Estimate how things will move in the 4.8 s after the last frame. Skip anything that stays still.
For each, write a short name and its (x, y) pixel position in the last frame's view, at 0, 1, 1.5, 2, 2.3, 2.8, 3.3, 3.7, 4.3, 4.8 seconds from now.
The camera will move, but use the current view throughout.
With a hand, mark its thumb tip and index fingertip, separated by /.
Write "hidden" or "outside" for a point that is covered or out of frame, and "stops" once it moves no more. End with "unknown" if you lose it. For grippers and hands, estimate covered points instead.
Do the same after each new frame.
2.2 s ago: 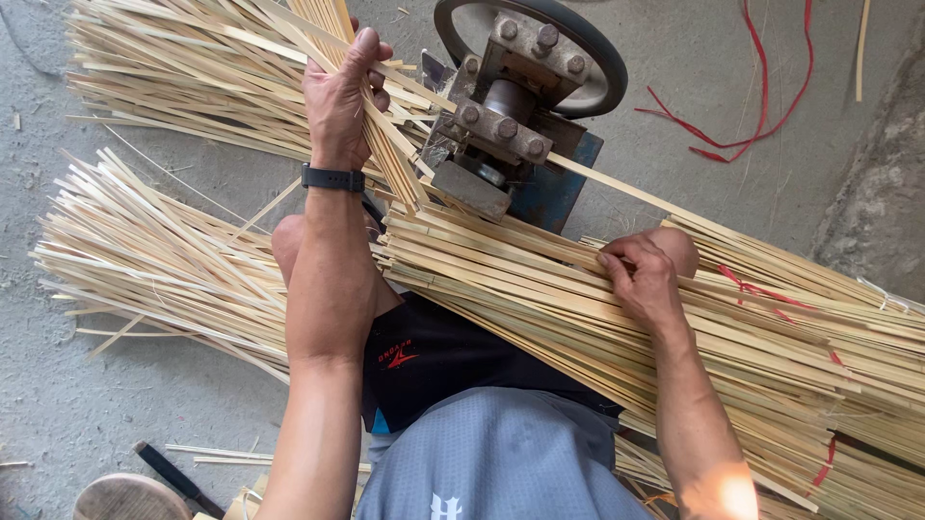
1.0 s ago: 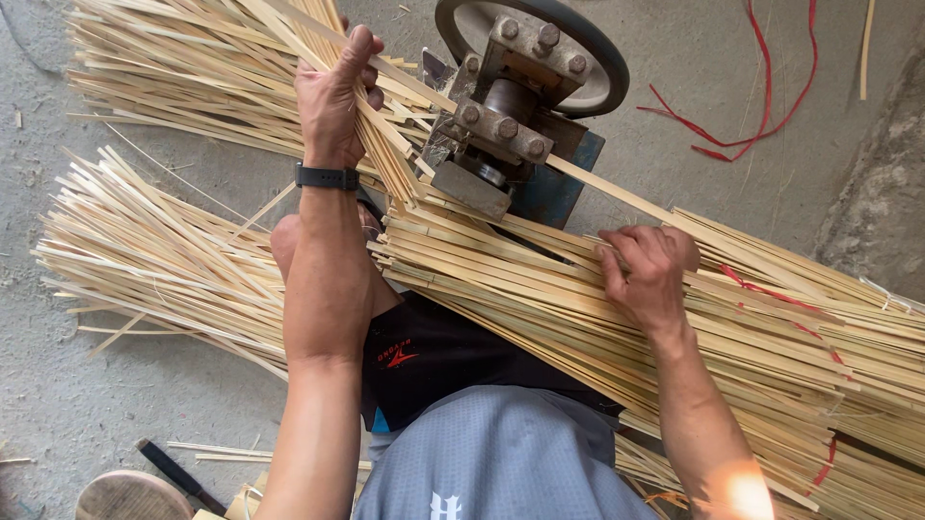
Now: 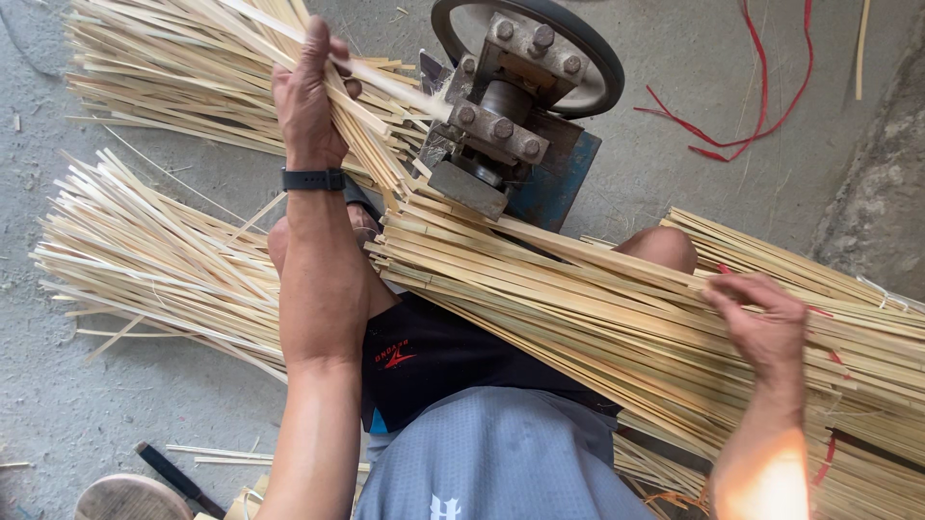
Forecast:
bunch of shaved bamboo strips: (332, 94) (345, 92) (333, 96) (329, 96) (346, 90) (351, 96) (317, 93) (335, 91) (346, 92) (345, 96)
flat bamboo strip: (694, 283) (432, 95) (323, 55) hidden hidden hidden hidden hidden hidden hidden
flat bamboo strip: hidden hidden (641, 266) (752, 255) (644, 211) (421, 100) (315, 64) hidden hidden hidden
flat bamboo strip: hidden hidden hidden hidden hidden (652, 266) (727, 244) (595, 165) (341, 54) hidden
flat bamboo strip: hidden hidden hidden hidden hidden hidden hidden hidden (746, 262) (588, 174)
left hand: (310, 30)/(321, 37) (349, 38)/(349, 41) (310, 32)/(330, 50) (330, 52)/(331, 37) (375, 67)/(351, 33) (360, 48)/(359, 45) (280, 32)/(309, 48) (335, 42)/(343, 40) (328, 34)/(341, 40) (344, 45)/(352, 52)
right hand: (706, 294)/(713, 284) (610, 268)/(613, 256) (634, 270)/(635, 261) (773, 281)/(789, 273) (692, 249)/(697, 241) (649, 267)/(647, 262) (727, 253)/(732, 245) (600, 257)/(602, 252) (741, 269)/(752, 258) (596, 259)/(600, 252)

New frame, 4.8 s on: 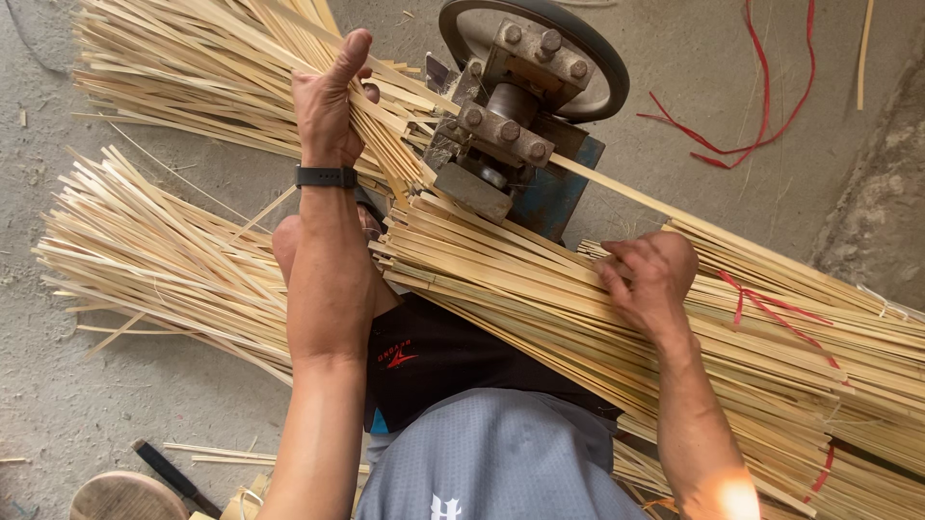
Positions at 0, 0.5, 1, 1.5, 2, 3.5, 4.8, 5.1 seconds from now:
bunch of shaved bamboo strips: (353, 94) (361, 92) (345, 86) (363, 92) (358, 95) (336, 87) (342, 113) (221, 175)
flat bamboo strip: (593, 176) (354, 39) hidden hidden hidden hidden hidden hidden
flat bamboo strip: hidden (688, 288) (745, 268) (581, 181) (348, 53) hidden hidden hidden
flat bamboo strip: hidden hidden hidden hidden hidden (716, 282) (348, 79) hidden
left hand: (354, 44)/(361, 50) (359, 34)/(361, 34) (339, 37)/(349, 38) (380, 54)/(379, 51) (357, 44)/(359, 47) (314, 37)/(330, 45) (345, 73)/(358, 74) (201, 143)/(224, 139)
right hand: (598, 262)/(603, 255) (682, 288)/(680, 280) (748, 272)/(754, 264) (607, 259)/(613, 254) (747, 280)/(753, 276) (717, 277)/(725, 280) (578, 270)/(576, 262) (583, 270)/(584, 263)

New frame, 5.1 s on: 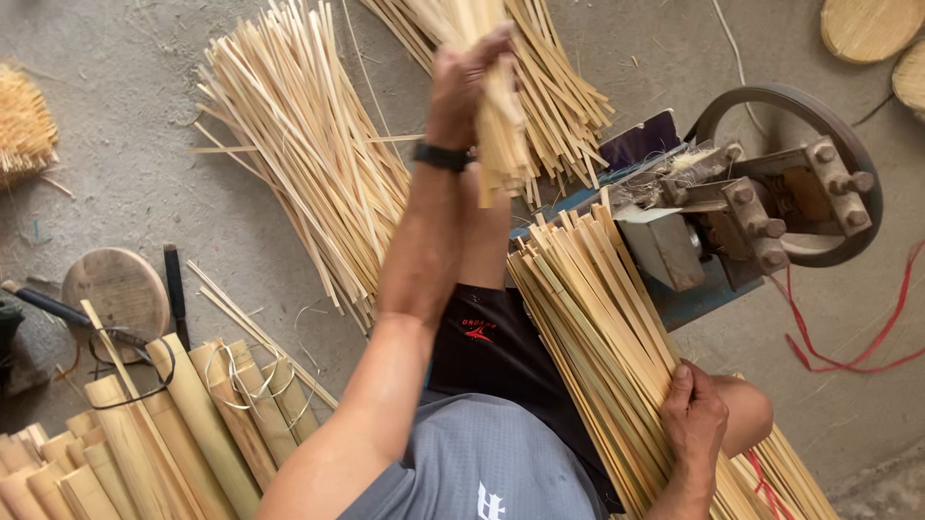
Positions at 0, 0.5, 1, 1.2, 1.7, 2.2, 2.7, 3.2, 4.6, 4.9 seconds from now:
bunch of shaved bamboo strips: (483, 69) (303, 136) hidden hidden hidden hidden hidden hidden hidden hidden
flat bamboo strip: hidden hidden (756, 406) (841, 454) (779, 282) (703, 45) (652, 67) hidden hidden hidden
flat bamboo strip: hidden hidden hidden hidden hidden (750, 413) (814, 401) (731, 195) hidden hidden
flat bamboo strip: hidden hidden hidden hidden hidden hidden hidden hidden (717, 170) (684, 58)
left hand: (499, 34)/(506, 42) (353, 178)/(308, 168) (426, 127)/(403, 107) (500, 82)/(484, 56) (724, 87)/(732, 70) (714, 66)/(735, 57) (655, 20)/(686, 8) (702, 57)/(719, 47) (696, 49)/(707, 67) (694, 46)/(709, 56)
right hand: (684, 365)/(683, 359) (688, 368)/(692, 361) (759, 412)/(765, 411) (824, 453)/(844, 448) (768, 363)/(778, 360) (747, 409)/(748, 410) (807, 386)/(812, 389) (708, 384)/(710, 380) (690, 383)/(696, 378) (698, 404)/(705, 403)

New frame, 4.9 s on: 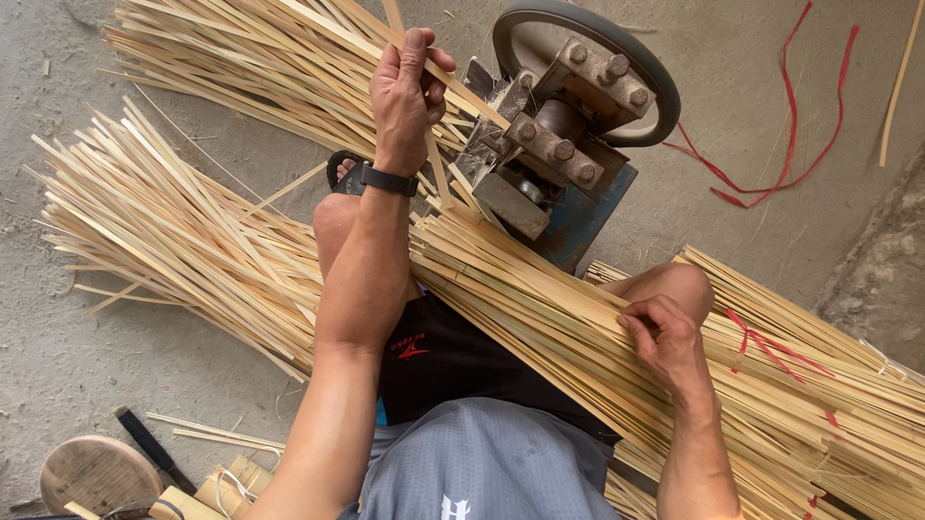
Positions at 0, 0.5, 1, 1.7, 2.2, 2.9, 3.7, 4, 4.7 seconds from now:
bunch of shaved bamboo strips: (412, 79) (381, 79) (412, 81) (392, 74) (405, 72) (407, 71) (396, 77) (389, 71) (411, 74)
thin bamboo sliver: hidden hidden hidden hidden hidden (718, 265) (718, 129) stops
flat bamboo strip: (636, 312) (751, 300) (514, 124) (386, 49) hidden hidden hidden hidden hidden
flat bamboo strip: hidden hidden hidden (729, 307) (623, 204) (404, 48) hidden hidden hidden
flat bamboo strip: hidden hidden hidden hidden hidden hidden (643, 289) (777, 312) (609, 178)
left hand: (410, 40)/(432, 39) (345, 36)/(376, 26) (426, 43)/(428, 30) (378, 27)/(401, 20) (420, 45)/(418, 26) (408, 29)/(420, 20) (382, 25)/(389, 9) (358, 26)/outside (421, 29)/(420, 12)
right hand: (623, 320)/(628, 315) (755, 294)/(759, 304) (593, 301)/(601, 295) (720, 308)/(729, 298) (655, 270)/(662, 259) (797, 327)/(805, 327) (635, 288)/(638, 286) (758, 301)/(762, 299) (607, 288)/(611, 281)

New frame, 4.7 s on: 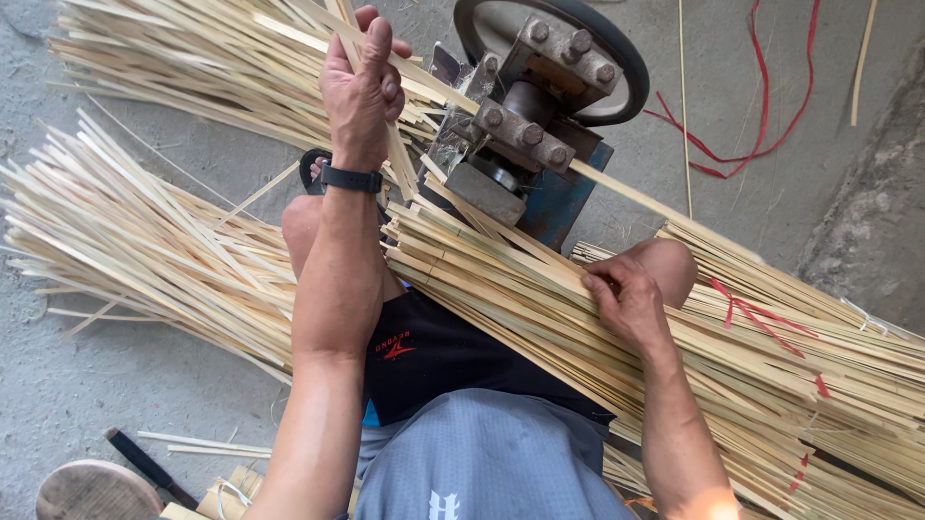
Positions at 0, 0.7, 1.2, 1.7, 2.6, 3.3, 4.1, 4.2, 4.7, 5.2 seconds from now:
bunch of shaved bamboo strips: (370, 75) (333, 74) (360, 77) (362, 77) (371, 79) (343, 77) (369, 85) (370, 85) (349, 79) (374, 79)
flat bamboo strip: (578, 166) (337, 57) hidden hidden hidden hidden hidden hidden hidden hidden
flat bamboo strip: hidden (718, 255) (482, 117) (367, 51) hidden hidden hidden hidden hidden hidden
flat bamboo strip: hidden hidden hidden (730, 290) (455, 84) hidden hidden hidden hidden hidden
flat bamboo strip: hidden hidden hidden hidden (605, 282) (699, 252) (396, 52) (373, 46) hidden hidden
flat bamboo strip: hidden hidden hidden hidden hidden hidden hidden (615, 291) (747, 282) (594, 187)
left hand: (375, 29)/(373, 12) (298, 14)/(305, 3) (338, 38)/(353, 4) (353, 27)/(363, 11) (376, 27)/(370, 3) (307, 29)/(319, 7) (364, 25)/(372, 16) (361, 24)/(370, 18) (322, 19)/(334, 31) (381, 37)/(382, 20)
right hand: (586, 276)/(590, 268) (698, 256)/(714, 243) (584, 281)/(588, 266) (722, 273)/(722, 280) (596, 284)/(605, 280) (679, 235)/(679, 242) (601, 293)/(610, 287) (609, 293)/(619, 290) (747, 291)/(752, 280) (629, 259)/(635, 251)

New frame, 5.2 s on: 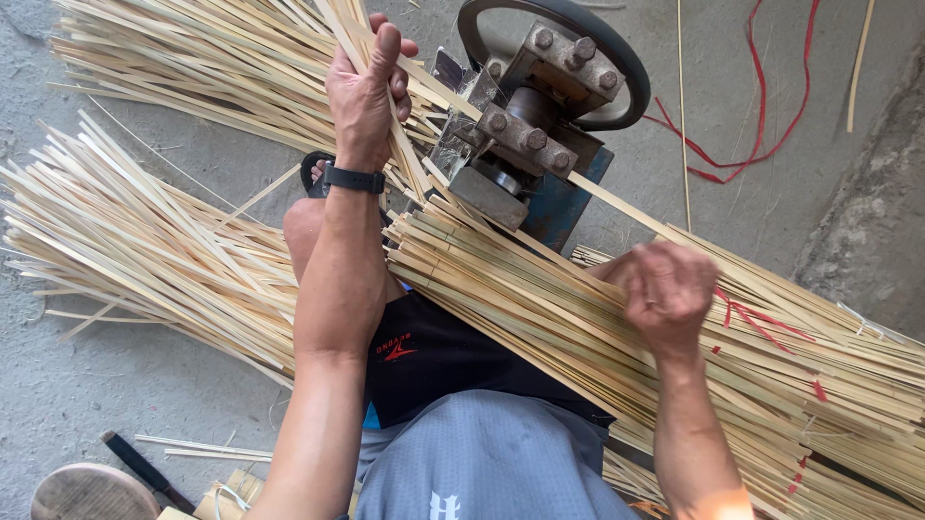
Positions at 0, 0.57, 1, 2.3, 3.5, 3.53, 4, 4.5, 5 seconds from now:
bunch of shaved bamboo strips: (376, 79) (368, 84) (340, 81) (361, 82) (375, 87) (375, 90) (365, 90) (144, 232) hidden
flat bamboo strip: (593, 189) (371, 49) hidden hidden hidden hidden hidden hidden hidden
flat bamboo strip: hidden (718, 288) (621, 205) hidden hidden hidden hidden hidden hidden
flat bamboo strip: hidden hidden hidden hidden (559, 184) (559, 184) (366, 85) hidden hidden
left hand: (383, 38)/(384, 21) (369, 33)/(377, 20) (315, 30)/(322, 23) (358, 38)/(352, 27) (395, 52)/(367, 20) (395, 53)/(367, 21) (373, 52)/(359, 28) (145, 207)/(146, 214) (231, 280)/(196, 293)
right hand: (627, 261)/(633, 253) (703, 279)/(705, 275) (635, 233)/(643, 220) (587, 272)/(586, 264) (579, 291)/(579, 275) (579, 291)/(578, 278) (584, 294)/(582, 285) (587, 289)/(587, 280) (594, 288)/(602, 282)

